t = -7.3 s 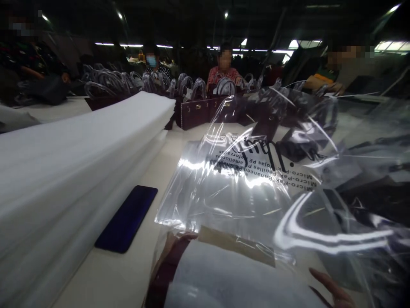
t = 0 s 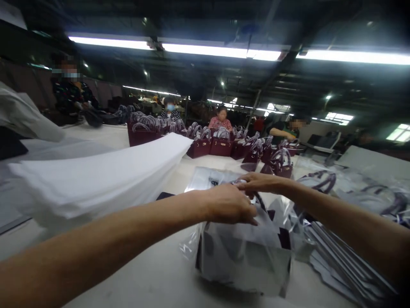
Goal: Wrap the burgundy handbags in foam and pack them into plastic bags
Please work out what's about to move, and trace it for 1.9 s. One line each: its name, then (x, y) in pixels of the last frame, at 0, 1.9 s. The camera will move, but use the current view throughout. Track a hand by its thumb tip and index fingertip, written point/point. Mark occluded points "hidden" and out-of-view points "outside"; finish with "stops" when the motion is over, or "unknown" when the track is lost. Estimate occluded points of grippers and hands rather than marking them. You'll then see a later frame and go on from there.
burgundy handbag wrapped in foam: (245, 240) outside
clear printed plastic bag: (247, 235) outside
right hand: (234, 187)/(242, 194) outside

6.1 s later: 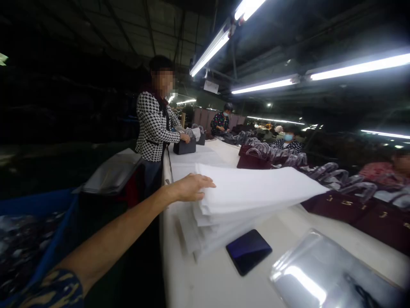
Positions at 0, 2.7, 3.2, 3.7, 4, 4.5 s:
white foam sheet: (256, 187) outside (395, 291) outside outside outside

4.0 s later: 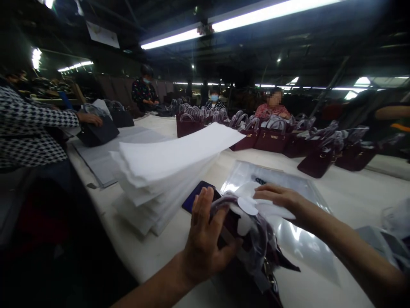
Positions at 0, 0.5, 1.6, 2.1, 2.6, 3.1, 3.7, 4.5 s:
burgundy handbag: (243, 257) (240, 259) (244, 258) (241, 250) (255, 242) (253, 244) (250, 229) (251, 230)
white foam sheet: (272, 210) (271, 213) hidden hidden (222, 221) (245, 259) (214, 249) (236, 218)
left hand: (236, 243)/(228, 214) (249, 229)/(228, 207) (239, 230)/(234, 227) unknown
right hand: (265, 206)/(254, 205) (257, 210)/(245, 206) (256, 249)/(262, 237) (265, 238)/(273, 231) (274, 217)/(278, 209) (266, 212)/(269, 218) (255, 266)/(260, 263) (276, 269)/(275, 263)

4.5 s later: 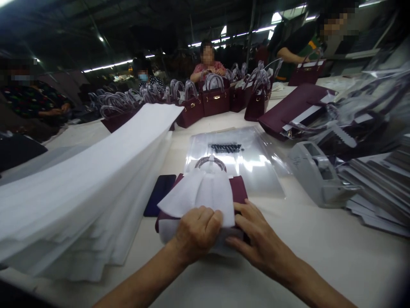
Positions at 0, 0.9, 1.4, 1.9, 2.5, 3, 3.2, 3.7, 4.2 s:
white foam sheet: (199, 197) (199, 203) (200, 204) (199, 202) (195, 203) (196, 203) (198, 202) (185, 215) (189, 222)
piece of clear tape: hidden hidden hidden (348, 210) (223, 235) (226, 241) (231, 240) hidden hidden
left hand: (219, 224)/(222, 216) (222, 243)/(228, 233) (219, 239)/(226, 234) (218, 239)/(224, 235) (219, 246)/(222, 230) (225, 255)/(228, 230) (230, 246)/(226, 232) (222, 261)/(225, 246) (158, 230)/(159, 230)
right hand: (229, 234)/(228, 227) (294, 193)/(291, 182) (343, 168)/(349, 173) (338, 204)/(352, 213) (235, 232)/(225, 235) (244, 252)/(244, 248) (244, 262)/(243, 261) (166, 235)/(176, 191) (174, 212)/(174, 193)

